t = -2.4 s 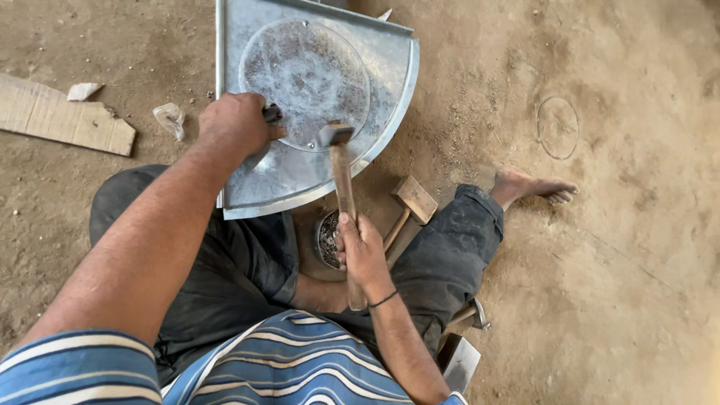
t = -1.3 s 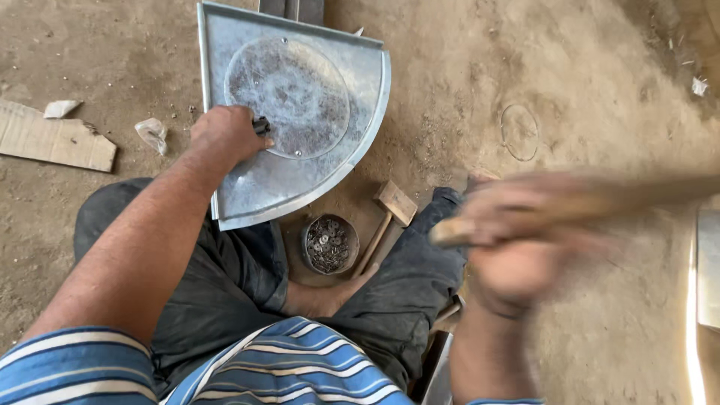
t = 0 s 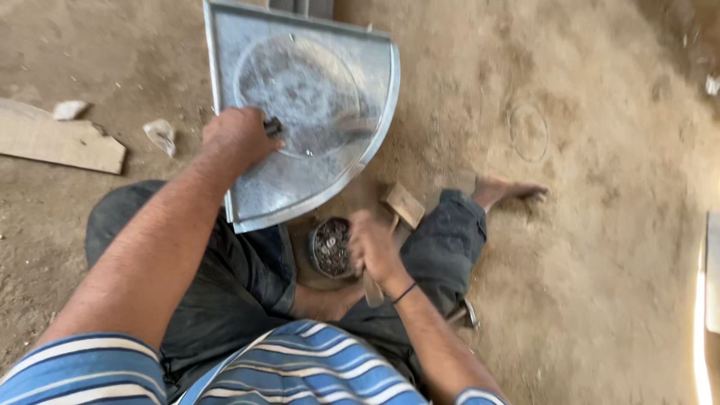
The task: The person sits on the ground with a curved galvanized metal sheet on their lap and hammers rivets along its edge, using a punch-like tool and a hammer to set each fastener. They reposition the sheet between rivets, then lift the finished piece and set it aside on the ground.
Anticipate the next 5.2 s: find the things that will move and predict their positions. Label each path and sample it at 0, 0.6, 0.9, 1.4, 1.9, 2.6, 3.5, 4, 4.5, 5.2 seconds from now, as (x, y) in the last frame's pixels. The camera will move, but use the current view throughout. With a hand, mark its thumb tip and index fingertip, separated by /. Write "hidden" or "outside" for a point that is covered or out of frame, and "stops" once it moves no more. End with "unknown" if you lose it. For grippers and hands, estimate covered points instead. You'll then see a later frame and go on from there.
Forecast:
wooden-handled steel hammer: (358, 202) (340, 185) (336, 203) (357, 200) (399, 152) (354, 192) (335, 202) (377, 228) (357, 204) (416, 174)
dark steel punch: (271, 127) (269, 124) (270, 122) (264, 121) (264, 122) (262, 123) (264, 120) (299, 124) (296, 135) (282, 102)
left hand: (281, 147)/(260, 127) (284, 142)/(258, 121) (283, 143)/(257, 123) (277, 149)/(251, 125) (278, 146)/(254, 122) (276, 146)/(248, 129) (274, 144)/(248, 123) (316, 136)/(314, 123) (316, 146)/(312, 131) (304, 106)/(302, 99)
right hand: (371, 194)/(363, 227) (355, 224)/(351, 240) (338, 216)/(338, 235) (363, 214)/(349, 239) (393, 193)/(382, 209) (356, 226)/(350, 243) (336, 232)/(340, 245) (371, 245)/(364, 253) (358, 221)/(354, 212) (413, 210)/(391, 224)

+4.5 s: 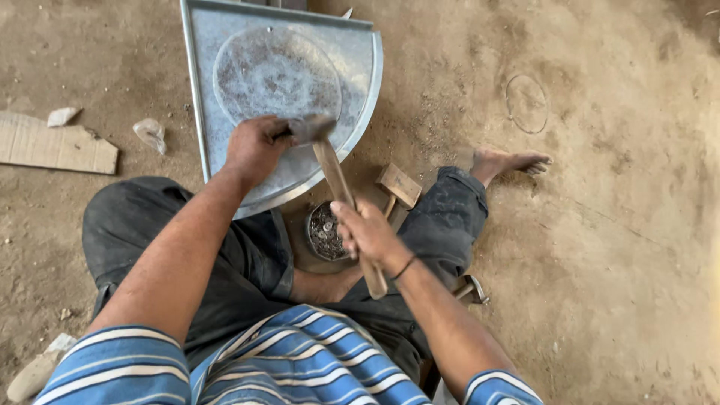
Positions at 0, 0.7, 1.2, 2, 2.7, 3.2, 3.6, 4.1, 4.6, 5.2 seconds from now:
wooden-handled steel hammer: (341, 191) (396, 154) (347, 167) (362, 173) (336, 177) (365, 203) (379, 237) (403, 184) (333, 169) (332, 186)
dark steel punch: (281, 130) (262, 99) (258, 90) (293, 129) (250, 88) (280, 110) (282, 116) (264, 104) stops
left hand: (301, 140)/(296, 125) (283, 101)/(281, 94) (281, 87)/(280, 85) (300, 139)/(298, 123) (270, 81)/(270, 79) (296, 122)/(275, 108) (300, 133)/(275, 114) (281, 121)/(259, 110) (281, 119)/(262, 108) (279, 115)/(260, 103)
right hand: (343, 208)/(340, 199) (394, 192)/(375, 208) (348, 185)/(345, 203) (365, 185)/(363, 199) (342, 184)/(340, 203) (358, 215)/(358, 229) (369, 239)/(370, 249) (395, 222)/(379, 229) (336, 190)/(338, 204) (338, 195)/(336, 211)

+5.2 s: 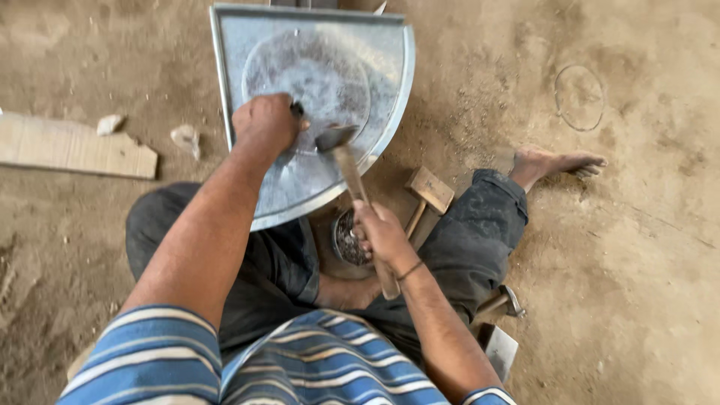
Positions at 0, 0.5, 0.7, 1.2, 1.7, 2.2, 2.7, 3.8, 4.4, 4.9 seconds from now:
quarter-circle galvanized metal sheet: (307, 104) (305, 124) (305, 129) (310, 131) (313, 111) (305, 124) (299, 120) (304, 124) stops
wooden-handled steel hammer: (359, 200) (412, 247) (410, 235) (410, 244) (410, 244) (410, 244) (410, 244) (410, 244) (410, 244) (406, 237)
dark steel punch: (296, 109) (307, 123) (306, 125) (307, 124) (293, 167) (248, 175) (286, 189) (292, 193) (299, 202) hidden
small metal rivet: hidden hidden hidden hidden (388, 236) (386, 251) hidden hidden hidden hidden
left hand: (308, 124)/(290, 111) (334, 146)/(297, 114) (334, 140)/(298, 119) (337, 126)/(305, 113) (308, 164)/(292, 150) (266, 185)/(257, 160) (274, 184)/(274, 179) (295, 188)/(286, 183) (299, 195)/(293, 189) (294, 189)/(301, 171)
right hand: (366, 206)/(364, 221) (408, 253)/(421, 252) (393, 243)/(401, 237) (361, 236)/(356, 231) (392, 233)/(392, 227) (391, 252)/(390, 247) (334, 222)/(333, 220) (347, 173)/(346, 180) (354, 179)/(352, 179) (406, 249)/(417, 242)

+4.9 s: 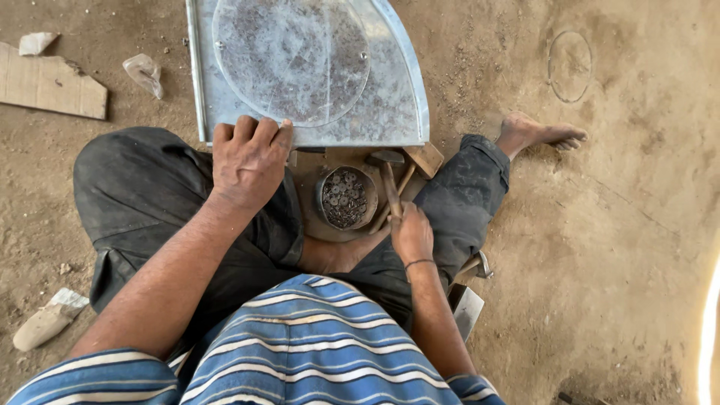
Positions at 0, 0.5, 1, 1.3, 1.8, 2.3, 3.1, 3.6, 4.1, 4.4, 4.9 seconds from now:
wooden-handled steel hammer: (394, 200) (367, 198) (352, 175) (354, 175) (394, 167) (362, 193) (376, 209) (622, 224) (392, 215) (364, 198) (330, 191)
dark steel punch: hidden hidden hidden (282, 151) (305, 95) (299, 105) (303, 111) (304, 112) (285, 112) (256, 137) (258, 140)
left hand: (279, 141)/(287, 121) (283, 141)/(287, 127) (284, 143)/(287, 130) (291, 144)/(286, 126) (323, 112)/(320, 93) (320, 128)/(317, 109) (320, 128)/(322, 105) (317, 128)/(316, 109) (296, 128)/(285, 109) (259, 147)/(249, 132) (258, 144)/(252, 126)
right hand: (391, 212)/(403, 205) (372, 234)/(361, 232) (348, 198)/(344, 206) (349, 196)/(347, 203) (391, 182)/(374, 190) (367, 194)/(362, 194) (366, 224)/(373, 241) (495, 265)/(456, 246) (382, 229)/(376, 246) (364, 214)/(356, 231) (334, 194)/(332, 215)

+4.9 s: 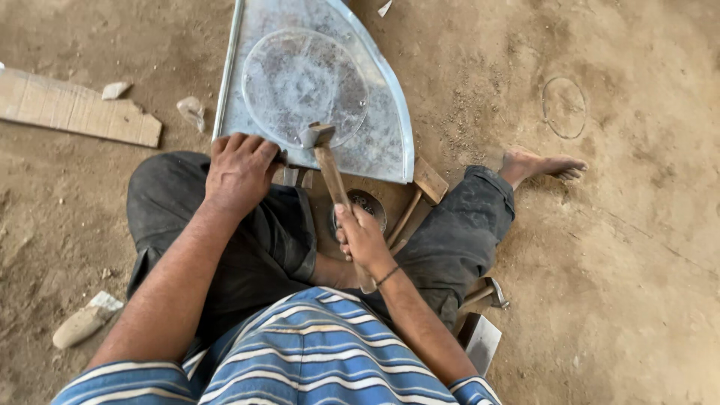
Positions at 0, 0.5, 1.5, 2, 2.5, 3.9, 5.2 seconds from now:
wooden-handled steel hammer: (339, 197) (355, 198) (371, 193) (377, 211) (354, 209) (590, 219) (430, 186)
dark steel punch: (280, 159) (309, 163) (322, 138) (301, 167) (300, 174) stops
left hand: (280, 162)/(276, 147) (314, 163)/(307, 148) (334, 150)/(333, 134) (302, 166)/(300, 154) (290, 172)/(293, 163) (289, 179)/(292, 168) (299, 172)/(293, 166)
right hand: (343, 204)/(342, 225) (354, 207)/(352, 224) (373, 215)/(371, 223) (379, 228)/(371, 244) (348, 223)/(353, 237) (521, 232)/(474, 214) (413, 223)/(392, 229)

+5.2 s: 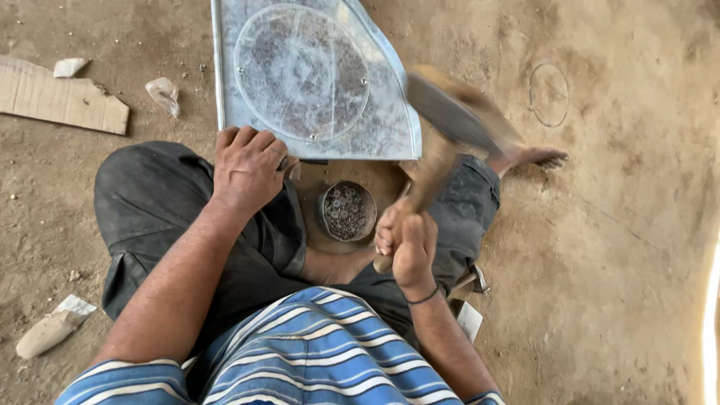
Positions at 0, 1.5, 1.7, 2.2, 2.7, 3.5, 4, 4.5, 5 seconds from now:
wooden-handled steel hammer: (428, 180) (380, 179) (355, 189) (363, 162) (363, 197) (351, 189) (367, 206) (361, 190) (370, 194)
dark steel punch: (285, 163) (281, 164) (282, 161) (284, 163) (282, 165) (280, 162) (304, 109) (304, 126) (306, 126)
left hand: (288, 163)/(280, 156) (287, 165)/(277, 156) (281, 160)/(277, 150) (276, 167)/(275, 155) (289, 164)/(277, 154) (291, 159)/(276, 150) (325, 121)/(323, 107) (322, 137)/(321, 121) (324, 137)/(321, 122)
right hand: (410, 220)/(387, 224) (379, 208)/(365, 230) (360, 204)/(362, 232) (372, 193)/(381, 210) (365, 220)/(359, 219) (353, 212)/(353, 234) (359, 228)/(359, 235) (354, 215)/(356, 225) (377, 209)/(371, 226)

